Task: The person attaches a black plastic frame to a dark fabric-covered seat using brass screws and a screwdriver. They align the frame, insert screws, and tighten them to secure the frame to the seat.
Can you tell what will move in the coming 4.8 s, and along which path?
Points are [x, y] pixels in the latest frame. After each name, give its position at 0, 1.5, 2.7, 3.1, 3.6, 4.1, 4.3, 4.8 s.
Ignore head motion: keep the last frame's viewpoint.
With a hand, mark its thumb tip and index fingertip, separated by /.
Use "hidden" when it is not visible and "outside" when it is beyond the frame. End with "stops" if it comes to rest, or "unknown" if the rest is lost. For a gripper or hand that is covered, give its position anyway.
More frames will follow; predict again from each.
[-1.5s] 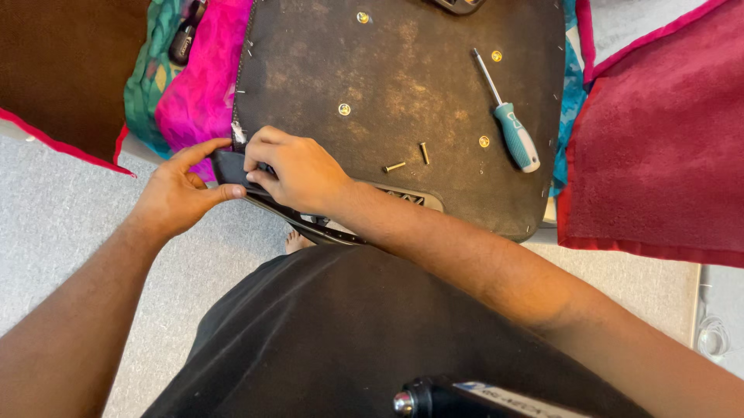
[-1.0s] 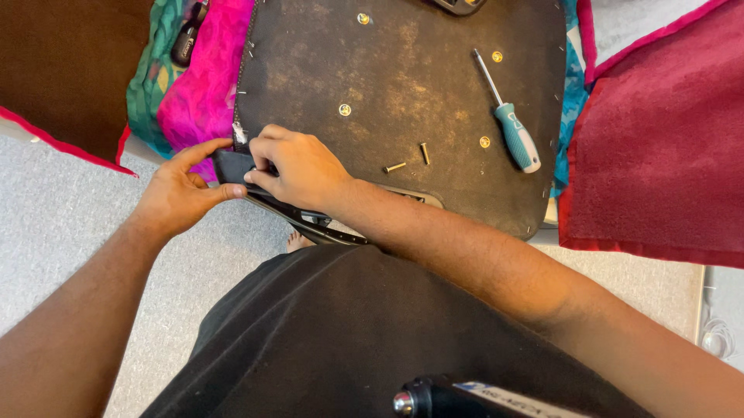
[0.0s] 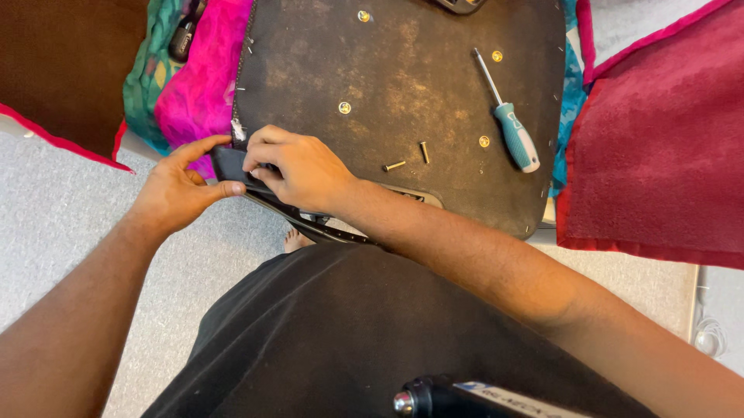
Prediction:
black plastic armrest frame: [320, 211] [321, 211] [318, 210] [315, 210] [321, 206] [336, 183] [339, 186] [326, 178]
brass screw: [394, 166] [394, 166] [394, 166] [394, 166] [394, 166] [394, 166] [394, 166] [378, 147]
left hand: [241, 192]/[229, 140] [243, 191]/[232, 141] [241, 190]/[229, 142] [241, 186]/[229, 135] [243, 182]/[232, 131] [240, 182]/[222, 126] [247, 184]/[223, 121] [252, 187]/[194, 105]
right hand: [250, 177]/[249, 168] [254, 176]/[254, 169] [251, 173]/[255, 166] [251, 174]/[252, 166] [262, 167]/[260, 147] [355, 103]/[353, 85] [368, 106]/[365, 91] [392, 145]/[387, 129]

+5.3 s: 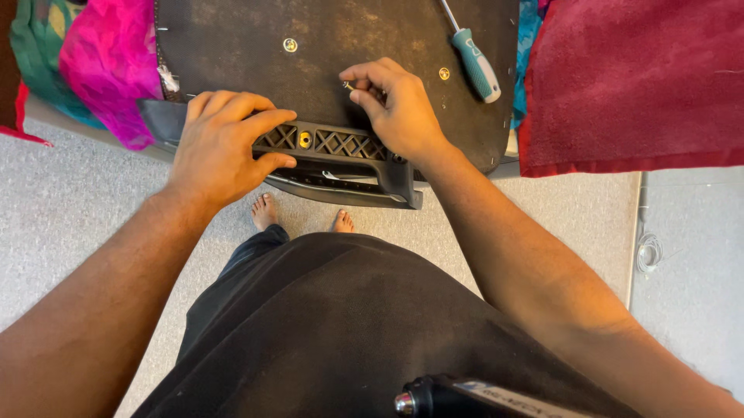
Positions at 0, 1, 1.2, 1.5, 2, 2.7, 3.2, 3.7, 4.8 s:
black plastic armrest frame: [307, 146] [309, 144] [310, 145] [309, 145] [303, 135] [299, 142] [297, 139] stops
brass screw: [350, 87] [341, 115] [339, 115] [338, 114] [320, 120] [314, 139] stops
right hand: [355, 98]/[346, 79] [341, 125]/[340, 107] [339, 126]/[336, 109] [337, 125]/[336, 108] [321, 127]/[323, 115] [317, 141]/[319, 134] [312, 145]/[313, 127] [313, 148]/[323, 127] [304, 150]/[326, 132]

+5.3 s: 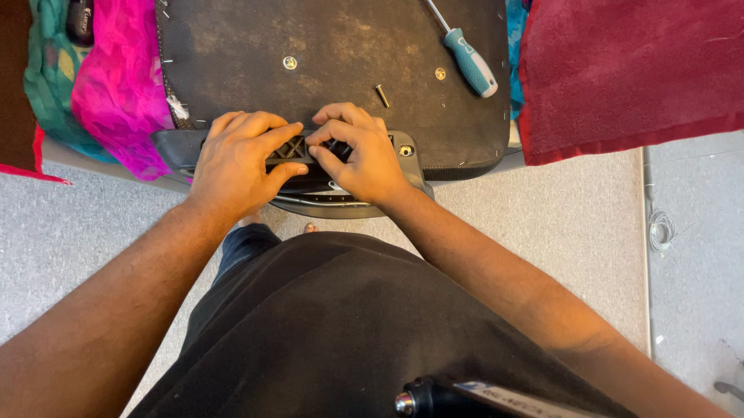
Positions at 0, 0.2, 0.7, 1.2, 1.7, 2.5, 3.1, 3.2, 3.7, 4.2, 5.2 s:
black plastic armrest frame: [298, 151] [293, 152] [296, 148] [298, 149] [297, 150] [294, 150] [297, 153] [295, 152] [295, 151] [315, 152] [319, 148]
right hand: [310, 154]/[311, 146] [301, 152]/[315, 145] [306, 160]/[324, 143] [309, 155]/[314, 138] [306, 150]/[313, 144] [304, 147]/[316, 145] [310, 152]/[312, 145] [305, 150]/[319, 148] [307, 156]/[315, 139] [350, 180]/[372, 114] [387, 179]/[439, 101]

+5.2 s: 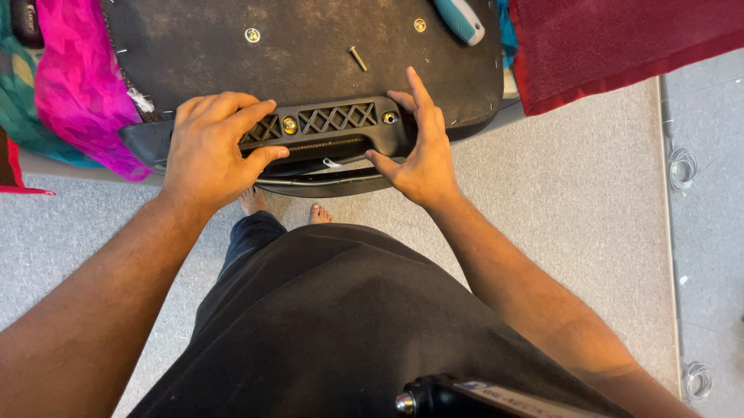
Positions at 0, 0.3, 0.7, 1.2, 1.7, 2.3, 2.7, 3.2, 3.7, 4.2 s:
brass screw: [357, 58] [357, 58] [357, 58] [357, 58] [357, 58] [354, 63] [397, 111] [387, 120] [384, 121] hidden
left hand: [286, 153]/[269, 104] [286, 154]/[269, 107] [287, 153]/[269, 107] [288, 156]/[271, 111] [335, 146]/[321, 103] stops
right hand: [368, 159]/[412, 71] [369, 159]/[406, 77] [369, 156]/[411, 78] [370, 157]/[427, 87] [363, 163]/[416, 91] [356, 70]/[352, 56] [401, 112]/[399, 100] [393, 123]/[391, 117] [384, 125]/[392, 123] [380, 122]/[388, 123]

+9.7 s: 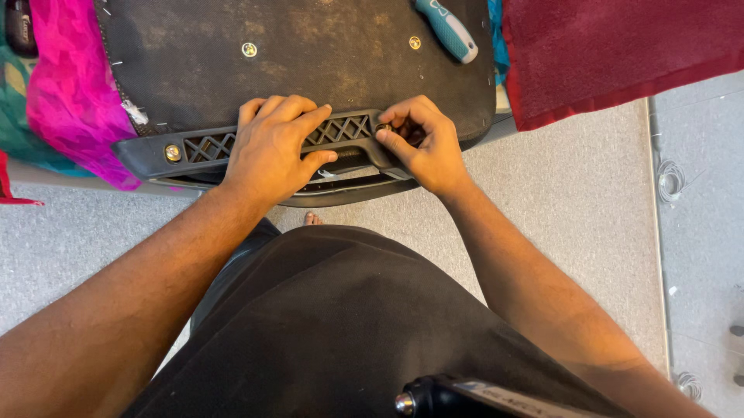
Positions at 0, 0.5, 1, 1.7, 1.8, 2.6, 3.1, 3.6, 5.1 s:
black plastic armrest frame: [307, 138] [308, 139] [308, 137] [309, 135] [309, 136] [309, 138] [309, 137] [310, 138] [287, 144]
teal-handled screwdriver: [439, 20] [439, 20] [439, 20] [439, 20] [439, 20] [439, 20] [439, 20] [439, 20] [464, 74]
left hand: [335, 158]/[326, 111] [336, 157]/[326, 109] [335, 158]/[325, 109] [334, 157]/[328, 109] [335, 157]/[327, 110] [336, 158]/[327, 110] [335, 157]/[327, 110] [335, 159]/[329, 113] [386, 134]/[383, 127]
right hand: [377, 136]/[385, 126] [379, 131]/[384, 127] [378, 130]/[387, 130] [381, 132]/[383, 125] [378, 132]/[388, 131] [380, 131]/[388, 131] [379, 130]/[389, 128] [384, 136]/[395, 134] [474, 63]/[483, 30]

